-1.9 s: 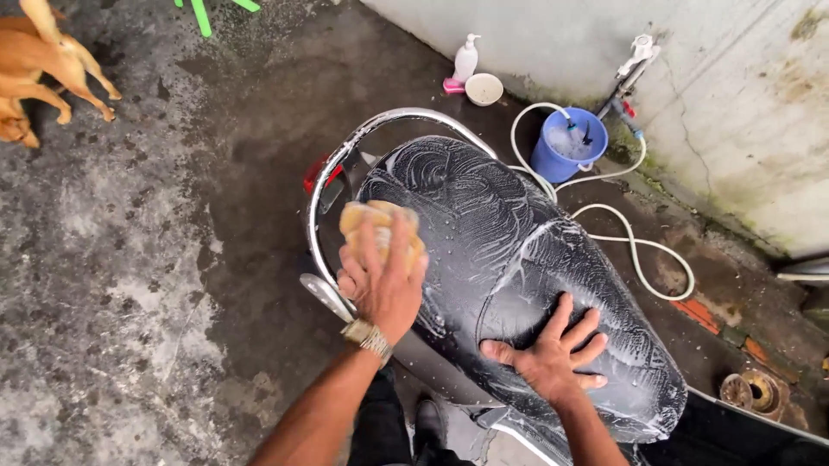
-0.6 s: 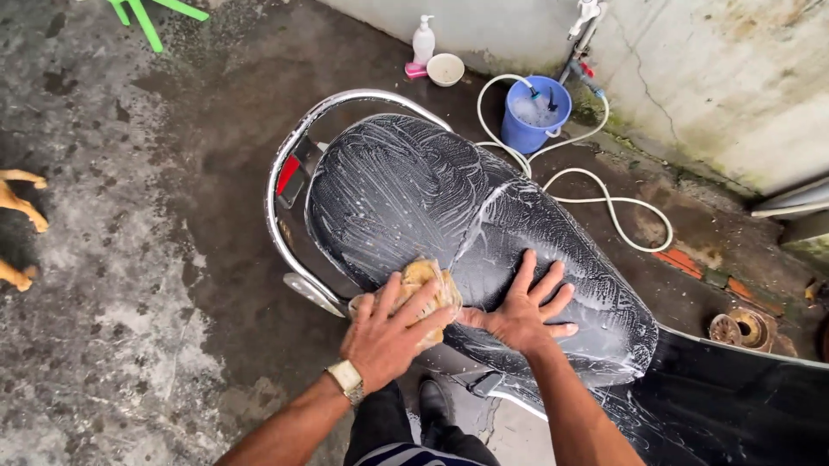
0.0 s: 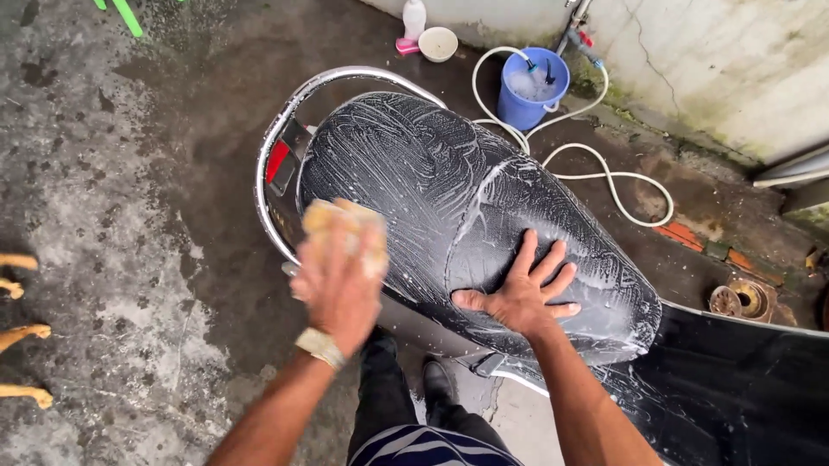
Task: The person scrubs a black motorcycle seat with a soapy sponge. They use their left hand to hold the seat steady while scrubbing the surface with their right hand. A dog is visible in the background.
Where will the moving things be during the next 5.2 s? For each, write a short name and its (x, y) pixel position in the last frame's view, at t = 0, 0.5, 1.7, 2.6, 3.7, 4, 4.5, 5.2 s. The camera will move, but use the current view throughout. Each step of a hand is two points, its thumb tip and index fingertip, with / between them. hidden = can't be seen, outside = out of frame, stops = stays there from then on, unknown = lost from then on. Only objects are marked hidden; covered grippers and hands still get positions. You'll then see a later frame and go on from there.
yellow soapy sponge: (345, 237) (465, 258) (588, 321) (606, 258) (434, 305) (601, 351) (615, 319) (613, 258)
left hand: (376, 273)/(382, 231) (475, 262)/(466, 208) (483, 281)/(401, 198) (484, 282)/(399, 200) (485, 257)/(400, 203) (490, 273)/(400, 203) stops
right hand: (449, 300)/(536, 231) (443, 331)/(469, 260) (573, 345)/(601, 323) (590, 253)/(620, 240) (419, 340)/(411, 318) (583, 362)/(598, 341) (613, 335)/(645, 311) (610, 251)/(631, 254)

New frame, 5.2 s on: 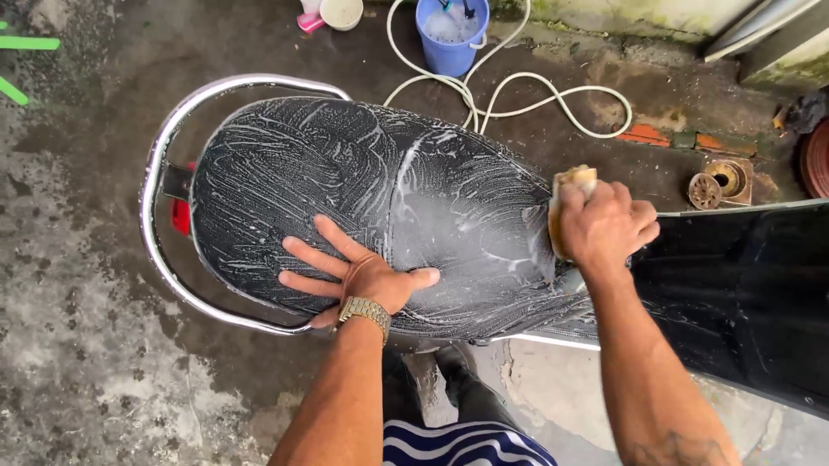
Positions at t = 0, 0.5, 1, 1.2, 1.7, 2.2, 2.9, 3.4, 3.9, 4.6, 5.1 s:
yellow soapy sponge: (571, 201) (469, 166) (454, 115) (380, 116) (250, 125) (268, 91) (264, 153) (243, 117) (457, 133) (554, 172) (570, 204)
left hand: (438, 274)/(313, 220) (436, 275)/(313, 220) (433, 273)/(315, 222) (433, 272)/(315, 223) (428, 267)/(322, 227) (405, 233)/(328, 226) (429, 274)/(326, 233) (351, 229)/(313, 227) (444, 278)/(318, 225) (428, 241)/(315, 218) (427, 242)/(316, 216)
right hand: (565, 195)/(588, 191) (465, 179)/(488, 155) (435, 130)/(459, 117) (381, 131)/(396, 101) (265, 158)/(253, 122) (253, 123)/(258, 86) (279, 186)/(267, 157) (264, 162)/(261, 123) (461, 150)/(476, 129) (546, 177)/(570, 166) (566, 216)/(590, 195)

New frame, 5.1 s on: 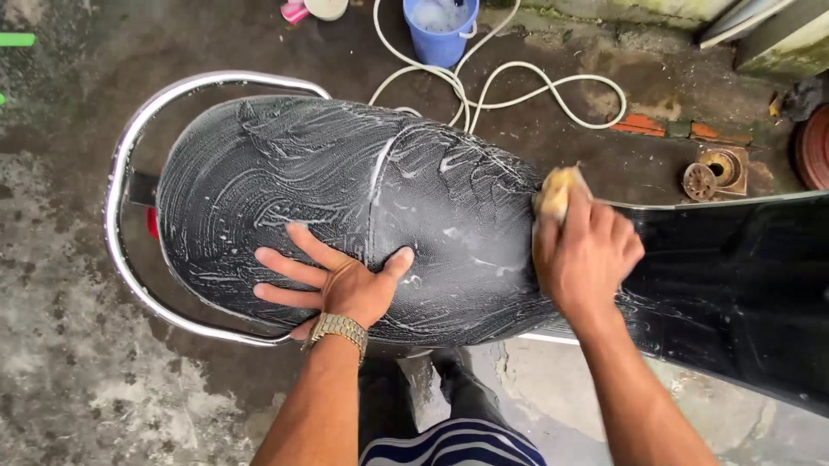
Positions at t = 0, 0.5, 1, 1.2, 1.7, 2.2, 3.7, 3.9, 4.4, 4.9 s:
yellow soapy sponge: (557, 201) (612, 252) (539, 311) (607, 295) (572, 227) (473, 162) (184, 140) (187, 98) (389, 115) (461, 171)
left hand: (405, 246)/(286, 222) (406, 246)/(285, 228) (412, 247)/(285, 229) (411, 247)/(286, 228) (403, 245)/(282, 225) (406, 250)/(285, 226) (408, 250)/(303, 233) (377, 232)/(297, 228) (411, 258)/(294, 231) (413, 255)/(288, 227)
right hand: (553, 213)/(578, 190) (601, 252)/(636, 243) (526, 319)/(560, 300) (596, 298)/(630, 293) (568, 222)/(593, 218) (462, 187)/(484, 158) (186, 148)/(176, 117) (189, 127)/(187, 89) (375, 118)/(393, 96) (456, 189)/(471, 156)

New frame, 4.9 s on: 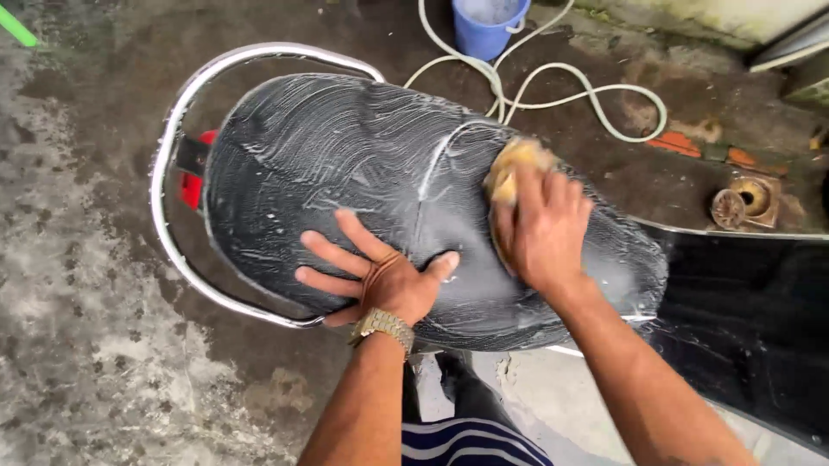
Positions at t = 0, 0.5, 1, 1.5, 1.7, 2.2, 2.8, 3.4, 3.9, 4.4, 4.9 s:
yellow soapy sponge: (518, 179) (637, 239) (613, 273) (435, 268) (360, 238) (314, 244) (243, 222) (213, 155) (296, 101) (345, 99) (390, 138)
left hand: (463, 260)/(339, 217) (467, 261)/(341, 216) (451, 245)/(336, 214) (435, 285)/(405, 229) (351, 253)/(314, 198) (318, 277)/(298, 235) (258, 239)/(210, 213) (218, 186)/(173, 147) (288, 129)/(269, 68) (335, 116)/(324, 79) (386, 162)/(370, 110)
right hand: (510, 197)/(531, 165) (628, 243)/(658, 231) (555, 283)/(599, 267) (476, 274)/(511, 240) (477, 287)/(543, 219) (473, 282)/(546, 216) (469, 282)/(545, 216) (468, 277)/(541, 215) stops

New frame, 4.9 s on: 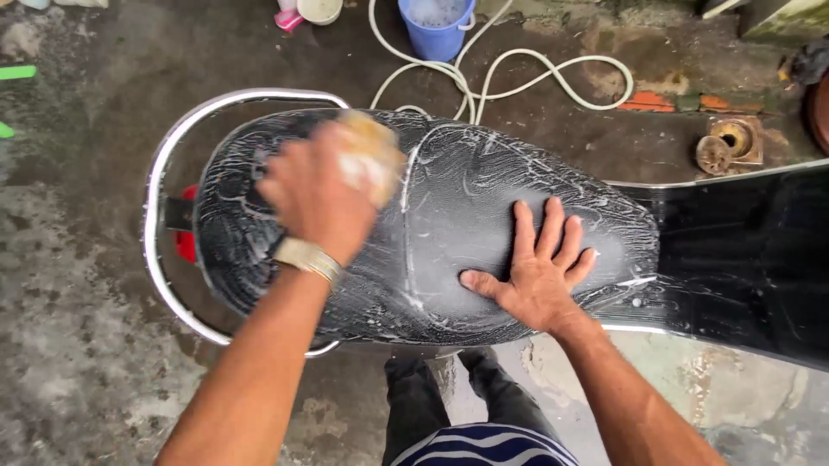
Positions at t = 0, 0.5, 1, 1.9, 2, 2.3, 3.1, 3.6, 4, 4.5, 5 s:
yellow soapy sponge: (363, 158) (287, 218) (356, 270) (358, 139) (425, 160) (308, 118) (428, 224) (541, 221) (619, 242) (644, 262) (603, 218)
left hand: (364, 181)/(339, 136) (297, 233)/(249, 211) (384, 300)/(338, 282) (361, 145)/(322, 116) (442, 176)/(418, 128) (329, 125)/(262, 91) (390, 232)/(342, 222) (475, 294)/(349, 248) (479, 284)/(350, 242) (483, 280)/(350, 240) (480, 275)/(349, 238)
right hand: (460, 275)/(525, 199) (460, 274)/(524, 199) (459, 274)/(523, 199) (461, 271)/(523, 197) (461, 272)/(524, 199) (458, 275)/(520, 200) (465, 277)/(525, 187) (507, 225)/(544, 196) (599, 248)/(648, 231) (632, 252)/(681, 261) (594, 210)/(639, 196)

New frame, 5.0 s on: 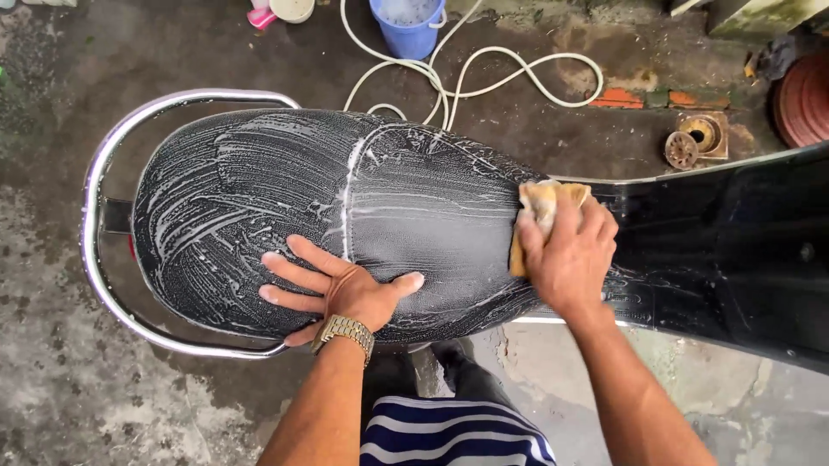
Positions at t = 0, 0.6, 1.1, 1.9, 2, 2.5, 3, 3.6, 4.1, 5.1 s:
yellow soapy sponge: (547, 217) (459, 173) (412, 113) (505, 191) (557, 175) (563, 212) (568, 189) (586, 227) (523, 180) (293, 124)
left hand: (420, 277)/(287, 243) (416, 279)/(287, 243) (410, 281)/(289, 243) (425, 284)/(293, 248) (425, 282)/(291, 247) (427, 280)/(286, 243) (424, 275)/(284, 241) (395, 243)/(284, 240) (406, 255)/(285, 243) (410, 266)/(292, 251)
right hand: (536, 210)/(578, 196) (451, 173)/(484, 143) (384, 118)/(423, 99) (498, 180)/(531, 170) (548, 174)/(576, 177) (547, 219)/(576, 201) (562, 192)/(594, 186) (586, 220)/(611, 216) (510, 196)/(538, 177) (285, 121)/(306, 87)

